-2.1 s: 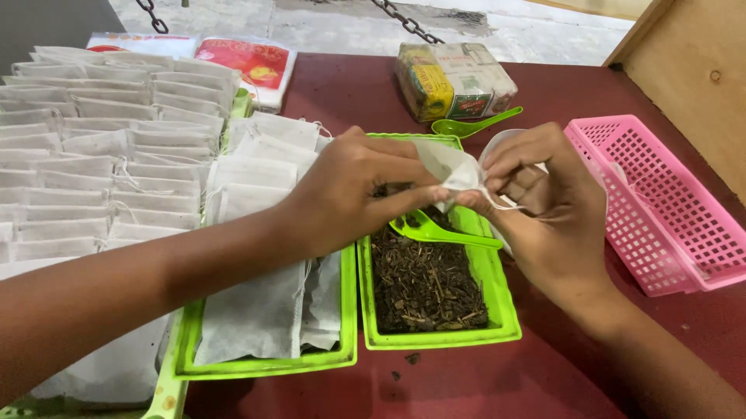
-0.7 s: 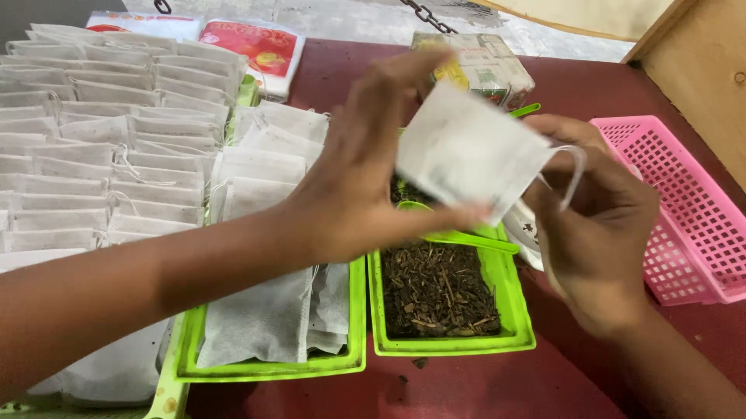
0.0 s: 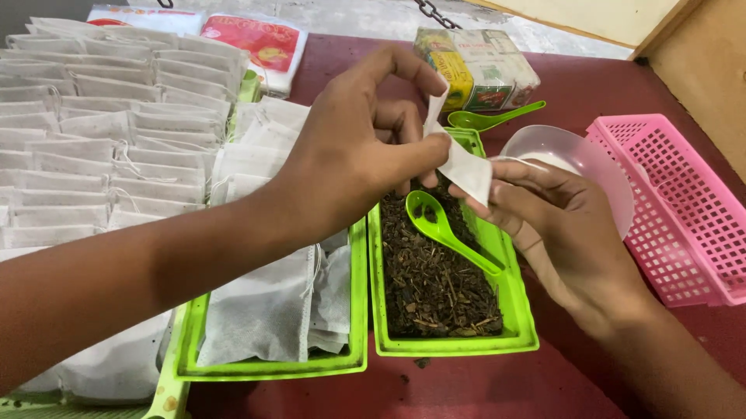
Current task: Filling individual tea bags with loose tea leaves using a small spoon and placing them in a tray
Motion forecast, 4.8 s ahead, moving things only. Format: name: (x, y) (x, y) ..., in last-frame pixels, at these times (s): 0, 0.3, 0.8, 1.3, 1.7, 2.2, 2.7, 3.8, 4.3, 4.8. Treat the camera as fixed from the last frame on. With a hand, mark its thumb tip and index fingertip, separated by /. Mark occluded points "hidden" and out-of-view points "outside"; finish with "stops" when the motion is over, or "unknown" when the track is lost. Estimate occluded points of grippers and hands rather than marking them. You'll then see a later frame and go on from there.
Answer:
white drawstring tea bag: (455, 157) (434, 159) (444, 145) (452, 203) (443, 201) (446, 200) (448, 207) (442, 209) stops
green plastic spoon: (445, 232) (445, 232) (445, 232) (445, 232) (445, 232) (445, 232) (445, 232) hidden (455, 232) (507, 187)
left hand: (444, 150)/(438, 98) (439, 138)/(451, 117) (440, 106)/(453, 88) (447, 265)/(499, 120) (450, 252)/(466, 128) (439, 239)/(463, 162) (442, 235)/(456, 160) (429, 256)/(458, 152) (422, 248)/(454, 152) (427, 244)/(451, 146)
right hand: (489, 187)/(479, 168) (466, 213)/(486, 152) (482, 196)/(479, 181) (493, 200)/(508, 173) (474, 211)/(474, 205) (465, 216)/(467, 197) (471, 235)/(504, 245) (492, 183)/(484, 183) (479, 206)/(488, 219) (564, 140)/(546, 161)

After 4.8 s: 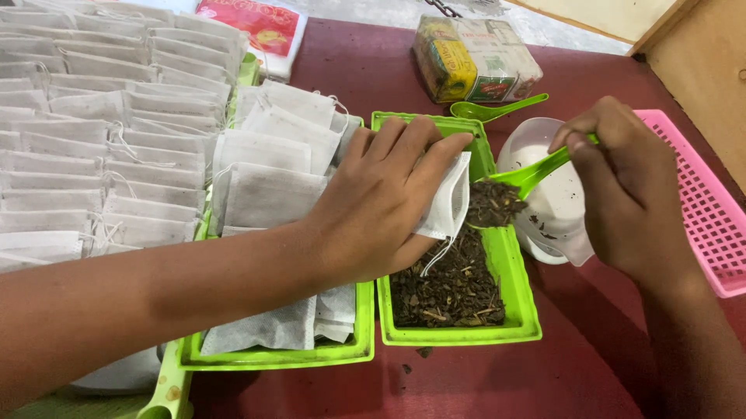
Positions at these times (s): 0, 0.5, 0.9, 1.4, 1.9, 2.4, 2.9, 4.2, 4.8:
white drawstring tea bag: (444, 200) (440, 196) (439, 196) (438, 194) (437, 195) (438, 201) (440, 201) (492, 181) (489, 170)
green plastic spoon: (525, 178) (526, 174) (522, 171) (522, 169) (522, 168) (510, 178) (464, 188) hidden (444, 218)
left hand: (432, 235)/(462, 136) (440, 235)/(452, 138) (438, 234)/(449, 138) (439, 235)/(449, 140) (441, 234)/(441, 147) (447, 236)/(445, 159) (447, 228)/(457, 174) (489, 150)/(521, 97) (502, 149)/(499, 66)
right hand: (576, 132)/(556, 154) (583, 130)/(563, 148) (578, 129)/(557, 145) (579, 128)/(555, 141) (590, 124)/(563, 134) (572, 135)/(550, 147) (490, 205)/(498, 192) (495, 208)/(493, 179) (478, 218)/(478, 186)

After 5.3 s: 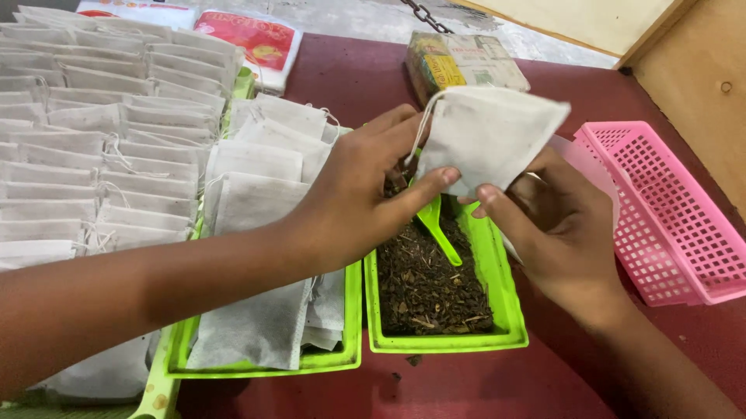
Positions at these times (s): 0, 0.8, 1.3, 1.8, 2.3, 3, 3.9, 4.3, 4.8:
white drawstring tea bag: (490, 140) (403, 160) (304, 120) (515, 143) (537, 176) (544, 184) (539, 185) (532, 184) (531, 185)
left hand: (454, 173)/(453, 152) (390, 158)/(399, 140) (289, 134)/(262, 106) (483, 148)/(464, 131) (522, 169)/(538, 123) (532, 170)/(533, 139) (536, 173)/(532, 142) (535, 180)/(532, 140) (533, 179)/(532, 144)
right hand: (481, 195)/(489, 155) (443, 170)/(442, 164) (346, 127)/(347, 121) (561, 145)/(564, 124) (562, 191)/(559, 187) (572, 165)/(556, 154) (561, 163)/(567, 159) (555, 174)/(554, 165) (551, 176)/(551, 168)

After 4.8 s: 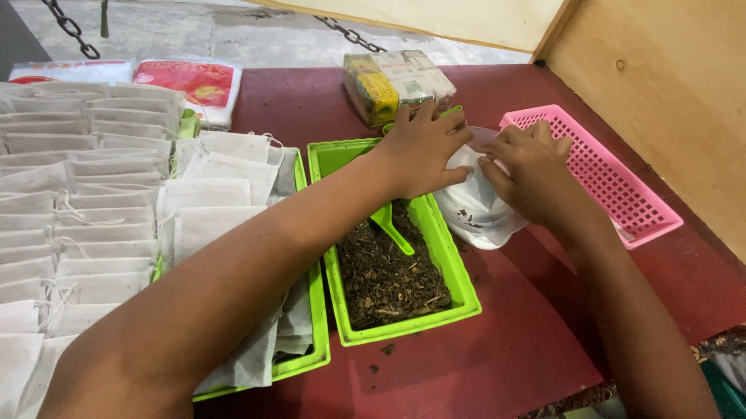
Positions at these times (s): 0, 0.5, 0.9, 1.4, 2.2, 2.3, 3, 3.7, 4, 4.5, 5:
white drawstring tea bag: (470, 177) (473, 173) (475, 175) (475, 169) (396, 151) (355, 156) (247, 165) (240, 164) stops
white drawstring tea bag: hidden hidden hidden hidden hidden hidden hidden hidden (613, 217) (586, 134) (461, 150)
left hand: (469, 171)/(464, 141) (470, 170)/(467, 134) (469, 170)/(465, 137) (474, 170)/(472, 127) (380, 124)/(344, 136) (335, 133)/(331, 141) (207, 151)/(198, 171) (465, 149)/(455, 127) (577, 169)/(565, 166) (562, 165)/(591, 110) (426, 139)/(420, 114)
right hand: (485, 166)/(484, 159) (492, 168)/(493, 161) (490, 160)/(489, 154) (496, 163)/(491, 153) (435, 157)/(438, 119) (400, 167)/(405, 121) (342, 126)/(347, 99) (588, 181)/(581, 193) (612, 199)/(589, 198) (606, 138)/(582, 128) (511, 155)/(512, 99)

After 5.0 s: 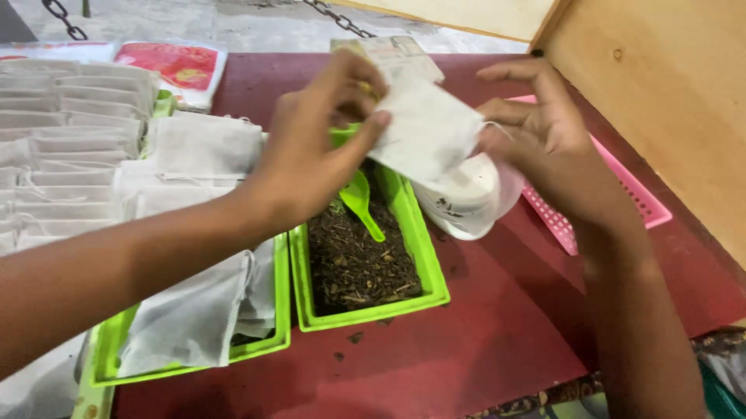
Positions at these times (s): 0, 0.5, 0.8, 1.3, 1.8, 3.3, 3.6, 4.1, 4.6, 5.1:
green plastic spoon: (360, 204) (360, 204) (360, 204) (360, 204) (360, 204) (378, 196) (372, 183) (386, 208) (395, 227) (400, 204)
white drawstring tea bag: (424, 130) (380, 173) (388, 183) (370, 155) (367, 175) (347, 138) (348, 139) (348, 141) (351, 144) (353, 147)
left hand: (387, 118)/(380, 90) (387, 170)/(356, 161) (398, 221)/(379, 178) (369, 161)/(366, 131) (374, 162)/(375, 137) (353, 168)/(335, 106) (355, 169)/(337, 104) (355, 173)/(348, 95) (361, 177)/(345, 106) (360, 179)/(356, 88)
right hand: (475, 137)/(480, 79) (403, 178)/(415, 132) (411, 163)/(412, 149) (415, 157)/(421, 146) (402, 175)/(395, 171) (401, 192)/(394, 179) (425, 168)/(403, 166) (427, 181)/(398, 185) (408, 187)/(381, 182) (422, 161)/(397, 162)

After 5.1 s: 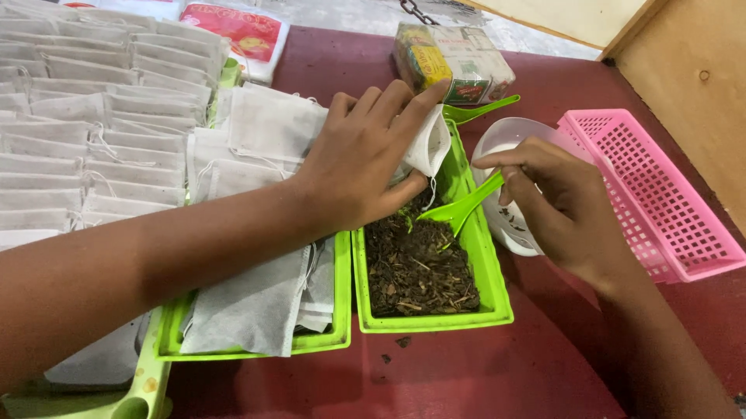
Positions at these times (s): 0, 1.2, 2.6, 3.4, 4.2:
green plastic spoon: (460, 209) (477, 215) (489, 167) (470, 178) (489, 129)
white drawstring tea bag: (427, 144) (427, 145) (428, 179) (429, 173) (416, 113)
left hand: (425, 178)/(445, 82) (427, 182)/(437, 89) (431, 204)/(443, 145) (434, 203)/(441, 144) (405, 89)/(416, 95)
right hand: (505, 171)/(474, 168) (526, 156)/(495, 159) (559, 143)/(536, 119) (472, 186)/(501, 190) (518, 152)/(520, 181)

